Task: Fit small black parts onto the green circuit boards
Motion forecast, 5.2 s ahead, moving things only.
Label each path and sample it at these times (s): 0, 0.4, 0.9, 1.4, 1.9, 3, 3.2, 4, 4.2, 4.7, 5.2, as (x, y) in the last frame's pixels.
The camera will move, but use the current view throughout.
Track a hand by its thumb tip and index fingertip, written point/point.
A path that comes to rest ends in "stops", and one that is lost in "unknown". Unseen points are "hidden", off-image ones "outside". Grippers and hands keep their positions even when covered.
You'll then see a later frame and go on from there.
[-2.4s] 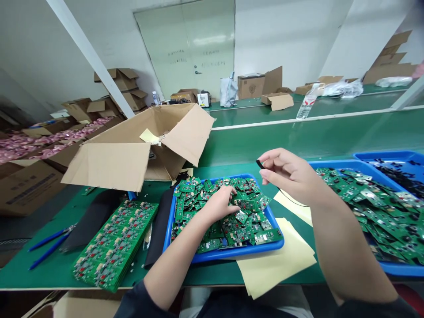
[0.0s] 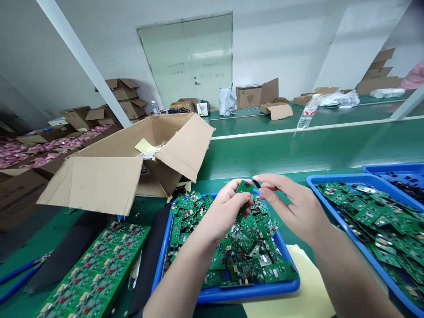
small green circuit board: (244, 195) (244, 200) (245, 201) (245, 201) (249, 196) (254, 190) (253, 189) stops
thin black strip: (257, 184) (253, 187) (253, 189) (253, 188) (272, 196) (268, 184) (268, 187) hidden hidden hidden (255, 187)
left hand: (252, 195)/(253, 192) (251, 193)/(261, 191) (251, 189)/(255, 201) (251, 186)/(255, 199) (252, 186)/(253, 199) (252, 190)/(260, 202) (253, 193)/(262, 188) (254, 193)/(254, 177) stops
right hand: (264, 191)/(250, 183) (258, 193)/(248, 163) (258, 193)/(247, 167) (258, 194)/(247, 168) (264, 188)/(255, 166) (261, 188)/(254, 182) (262, 190)/(261, 194) (267, 193)/(260, 196) (268, 193)/(262, 195) (268, 201)/(262, 200) (257, 195)/(250, 183)

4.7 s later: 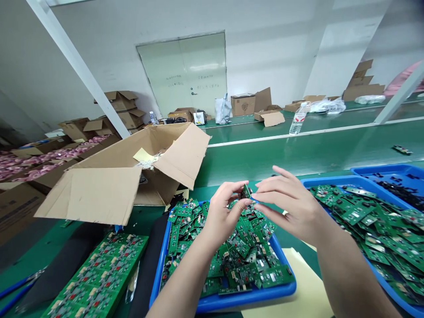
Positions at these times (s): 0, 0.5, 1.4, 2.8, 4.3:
small green circuit board: (245, 193) (244, 192) (246, 192) (249, 224) (254, 211)
thin black strip: hidden (248, 192) (251, 197) hidden (273, 193)
left hand: (250, 198)/(250, 183) (247, 199)/(248, 182) (251, 202)/(250, 184) (252, 210)/(263, 213) (256, 204)/(253, 205)
right hand: (259, 205)/(254, 204) (249, 199)/(243, 189) (253, 193)/(251, 196) (267, 194)/(254, 203) (261, 189)/(259, 195)

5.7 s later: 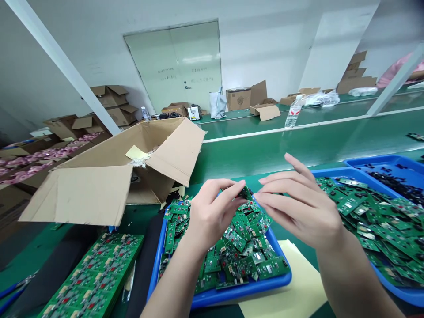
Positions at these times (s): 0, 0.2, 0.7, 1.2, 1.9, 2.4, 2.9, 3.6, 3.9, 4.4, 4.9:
small green circuit board: (244, 193) (244, 193) (238, 190) (244, 196) (248, 193) (248, 196) (243, 200) (251, 205) hidden hidden hidden
thin black strip: hidden hidden (268, 205) (273, 197) (278, 192) (266, 199) (269, 201) (273, 203) (321, 201) (388, 199) (256, 182)
left hand: (245, 199)/(248, 185) (247, 201)/(248, 184) (242, 197)/(235, 178) (246, 201)/(245, 186) (252, 208)/(244, 181) (245, 199)/(246, 189) (235, 194)/(233, 189) (243, 191)/(241, 189) (216, 185)/(213, 173) (204, 199)/(196, 201) (209, 204)/(203, 201)
right hand: (262, 199)/(256, 208) (264, 200)/(257, 210) (276, 203)/(270, 195) (253, 201)/(251, 207) (255, 195)/(253, 198) (254, 191)/(252, 200) (281, 168)/(282, 170) (260, 206)/(265, 199) unknown

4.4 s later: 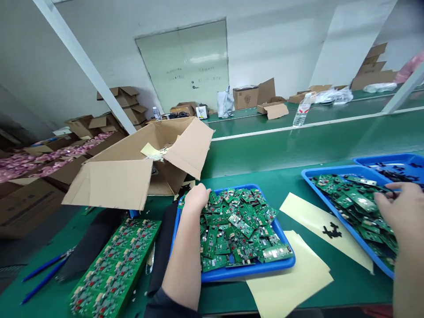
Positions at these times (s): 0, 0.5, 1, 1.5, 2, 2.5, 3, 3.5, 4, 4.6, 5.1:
thin black strip: (392, 192) (264, 173) (249, 173) (241, 177) (248, 180) (241, 178) (260, 174) (249, 177) (243, 178) hidden hidden
small green circuit board: hidden hidden (223, 175) (224, 177) (230, 179) (229, 176) (236, 184) stops
left hand: (214, 191)/(207, 192) (218, 195)/(213, 193) (232, 181)/(229, 174) (239, 175)/(235, 181) (243, 178)/(236, 185) (242, 176)/(237, 184) (240, 177)/(249, 183) (239, 177)/(246, 168) stops
right hand: (372, 187)/(388, 196) (264, 175)/(257, 173) (242, 172)/(235, 171) (241, 179)/(233, 178) (246, 176)/(241, 178) (244, 179)/(242, 185) (263, 173)/(263, 181) (250, 177)/(248, 183) (249, 178)/(246, 185) stops

